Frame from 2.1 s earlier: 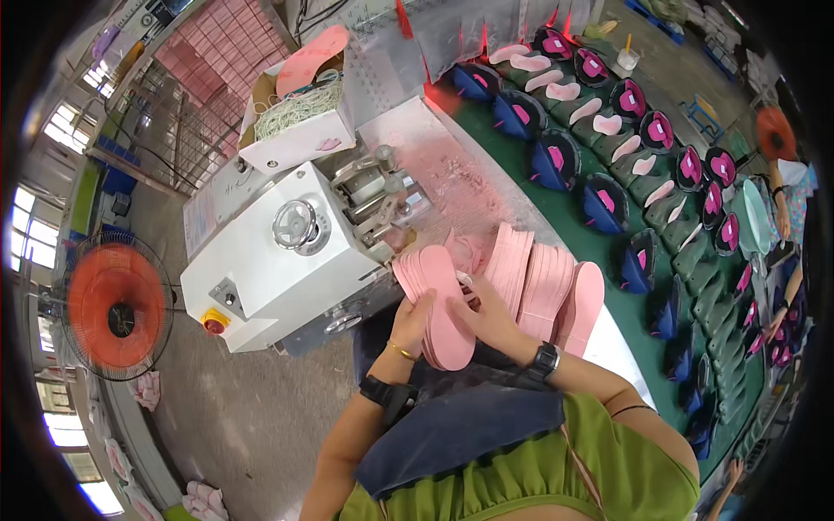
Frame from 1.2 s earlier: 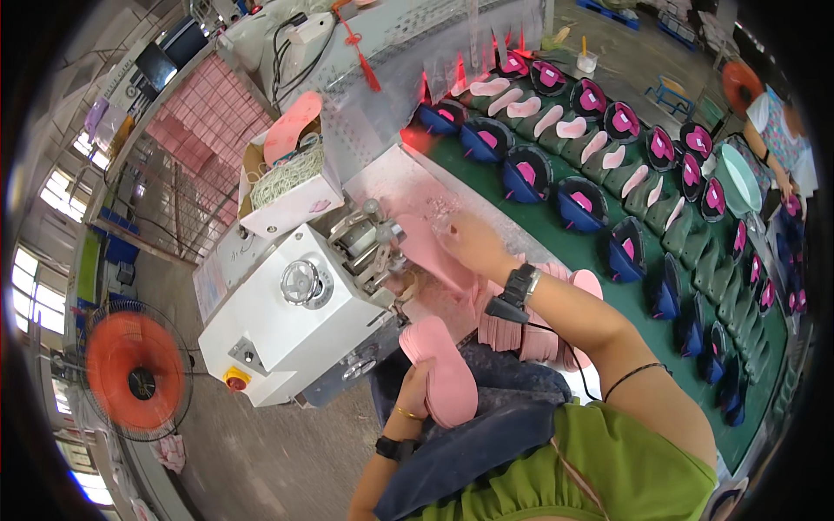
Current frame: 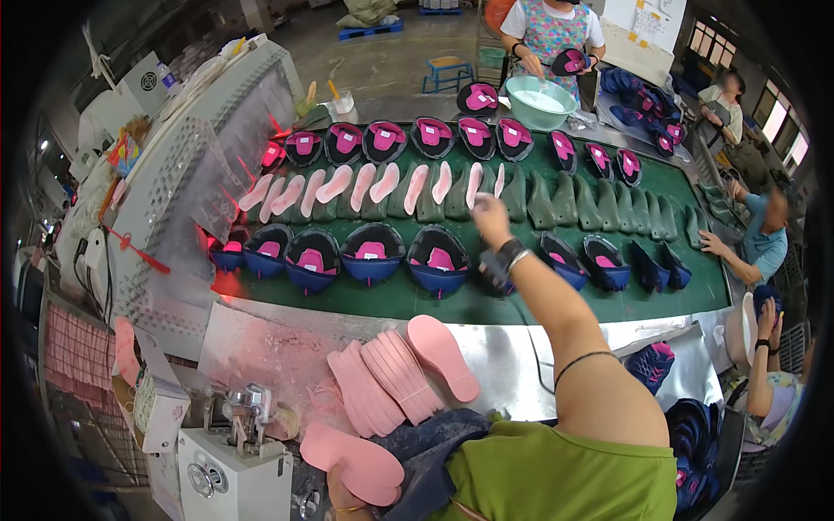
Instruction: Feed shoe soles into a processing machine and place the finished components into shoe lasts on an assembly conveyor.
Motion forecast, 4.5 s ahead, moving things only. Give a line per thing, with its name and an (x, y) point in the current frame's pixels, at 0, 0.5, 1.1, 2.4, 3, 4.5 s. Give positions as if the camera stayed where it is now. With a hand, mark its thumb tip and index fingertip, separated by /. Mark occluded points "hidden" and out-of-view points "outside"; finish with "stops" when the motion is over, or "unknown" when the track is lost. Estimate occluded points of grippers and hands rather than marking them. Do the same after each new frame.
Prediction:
stack of pink insoles: (354, 462) (339, 462) (360, 480) (363, 463) (372, 491) (364, 468)
pink insole: hidden (320, 429) (239, 373) (513, 192) stops
pink insole: hidden hidden hidden hidden (316, 404) (553, 187)
left hand: (341, 462)/(351, 450) (321, 455)/(330, 444) (337, 473)/(356, 459) (349, 462)/(359, 448) (355, 482)/(367, 470) (350, 464)/(365, 452)
right hand: (474, 209)/(474, 200) (345, 419)/(342, 405) (290, 372)/(287, 350) (500, 214)/(504, 200) (311, 394)/(315, 386) (555, 208)/(556, 199)

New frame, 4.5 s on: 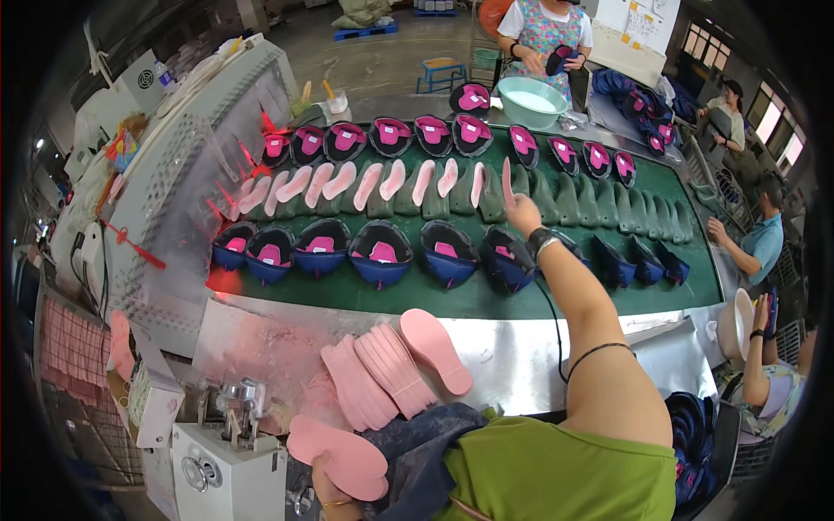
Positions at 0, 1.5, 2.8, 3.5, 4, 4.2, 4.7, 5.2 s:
stack of pink insoles: (339, 456) (357, 481) (350, 461) (360, 493) (358, 494) (357, 502) (359, 474) (363, 474)
pink insole: (507, 184) (471, 189) stops
pink insole: hidden (258, 406) (502, 198) stops
pink insole: hidden hidden hidden (261, 399) (255, 392) (246, 350) (504, 199) (528, 204)
left hand: (325, 452)/(339, 441) (334, 474)/(348, 463) (340, 461)/(348, 447) (337, 487)/(353, 472) (332, 491)/(345, 478) (332, 497)/(343, 483) (345, 472)/(357, 457) (355, 472)/(358, 454)
right hand: (511, 204)/(512, 196) (274, 373)/(274, 361) (390, 300)/(386, 296) (276, 391)/(281, 381) (271, 392)/(275, 385) (250, 370)/(256, 369) (501, 219)/(509, 210) (402, 298)/(400, 292)

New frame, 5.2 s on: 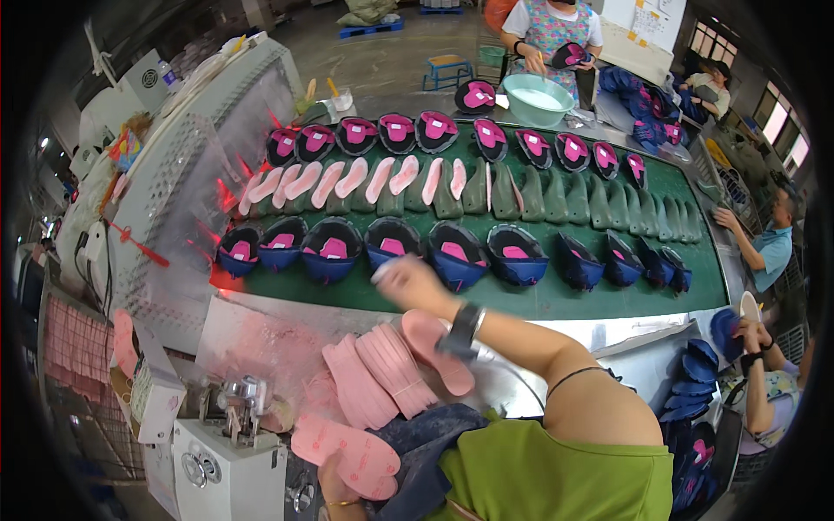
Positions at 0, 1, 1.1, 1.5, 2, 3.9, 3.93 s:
stack of pink insoles: (347, 456) (349, 481) (349, 480) (346, 484) (350, 464) (362, 495) (363, 491)
pink insole: hidden (234, 365) (262, 409) (249, 329) (536, 195) (526, 195) (526, 195)
left hand: (339, 454)/(343, 437) (324, 473)/(345, 459) (326, 473)/(345, 458) (317, 479)/(331, 466) (333, 461)/(342, 443) (334, 487)/(347, 475) (334, 485)/(348, 473)
right hand: (386, 286)/(384, 280) (289, 362)/(283, 345) (280, 369)/(275, 353) (257, 351)/(268, 350) (531, 212)/(538, 207) (261, 354)/(269, 349) (265, 347)/(272, 343)

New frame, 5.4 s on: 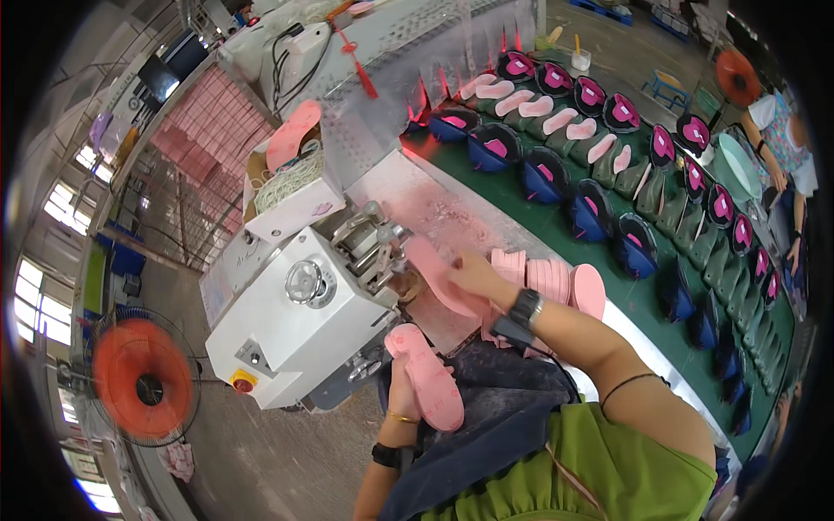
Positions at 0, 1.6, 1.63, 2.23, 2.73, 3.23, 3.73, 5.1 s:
stack of pink insoles: (427, 376) (446, 353) (442, 358) (445, 379) (440, 384) (430, 390) (449, 364) (431, 384)
pink insole: (440, 275) (721, 256) (710, 249) hidden hidden hidden hidden hidden
pink insole: hidden hidden hidden (466, 298) (425, 221) (428, 203) (696, 241) hidden
left hand: (404, 350)/(432, 348) (425, 344)/(446, 347) (424, 347)/(445, 350) (438, 355)/(453, 355) (426, 359)/(451, 361) (418, 369)/(433, 363) (443, 354)/(456, 348) (425, 375)/(439, 369)
right hand: (445, 270)/(446, 257) (703, 264)/(710, 259) (697, 259)/(706, 254) (466, 284)/(467, 283) (457, 243)/(464, 235) (429, 219)/(433, 223) (692, 253)/(697, 251) (429, 252)/(437, 251)

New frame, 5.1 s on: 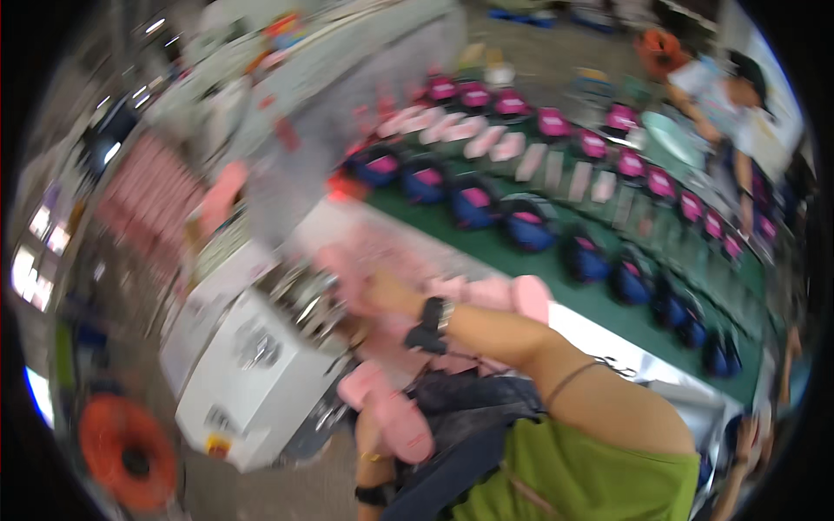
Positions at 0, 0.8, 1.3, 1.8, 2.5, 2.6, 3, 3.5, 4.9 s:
stack of pink insoles: (388, 410) (379, 414) (397, 394) (406, 384) (399, 429) (400, 425) (395, 425) (407, 405) (404, 425)
pink insole: (345, 276) (373, 220) (658, 227) (643, 218) stops
pink insole: hidden hidden hidden hidden (339, 292) (333, 273) (342, 271) (569, 192) (656, 231)
left hand: (380, 403)/(393, 395) (360, 400)/(386, 400) (380, 387)/(408, 385) (399, 381)/(405, 372) (381, 409)/(407, 403) (381, 406)/(406, 401) (370, 411)/(389, 404) (384, 393)/(406, 387) (380, 406)/(408, 400)
right hand: (355, 287)/(363, 285) (374, 244)/(373, 245) (649, 245)/(653, 238) (473, 309)/(475, 306) (364, 294)/(373, 279) (376, 289)/(384, 278) (347, 282)/(354, 280) (549, 214)/(549, 215) (366, 296)/(368, 280)

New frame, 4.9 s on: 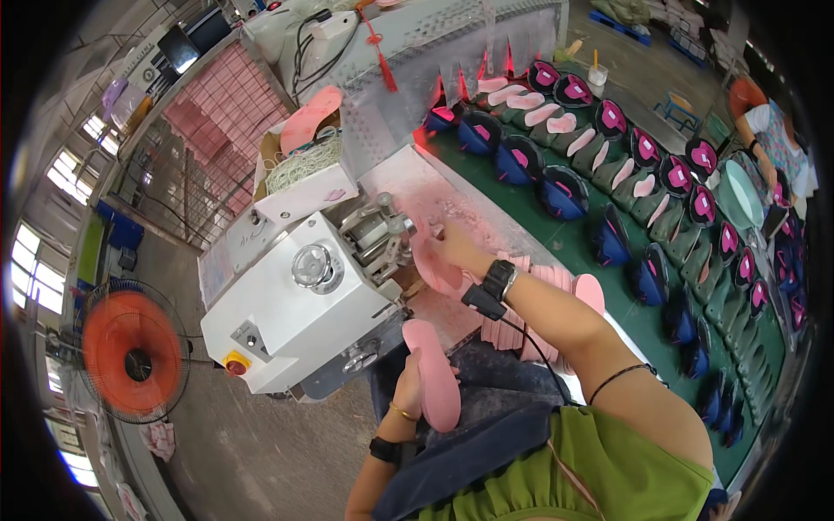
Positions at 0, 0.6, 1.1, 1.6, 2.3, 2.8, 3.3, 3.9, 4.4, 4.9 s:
stack of pink insoles: (433, 374) (428, 375) (430, 364) (433, 362) (424, 384) (416, 379) (410, 382) (446, 362) (454, 363) (426, 377)
pink insole: (431, 254) (415, 225) (638, 205) (707, 267) stops
pink insole: hidden hidden hidden hidden (454, 290) hidden hidden (727, 286) (728, 282) hidden
left hand: (417, 349)/(444, 351) (413, 355)/(433, 354) (414, 338)/(436, 342) (423, 343)/(444, 352) (412, 357)/(435, 356) (420, 364)/(435, 355) (400, 360)/(417, 362) (433, 339)/(451, 342) (444, 342)/(459, 343) (408, 345)/(439, 347)
right hand: (431, 241)/(437, 227) (431, 230)/(435, 231) (625, 226)/(629, 226) (701, 291)/(709, 284) (454, 276)/(455, 269) (451, 239)/(451, 228) (421, 214)/(419, 217) (709, 293)/(714, 293) (589, 256)/(591, 254) (459, 289)/(462, 274)

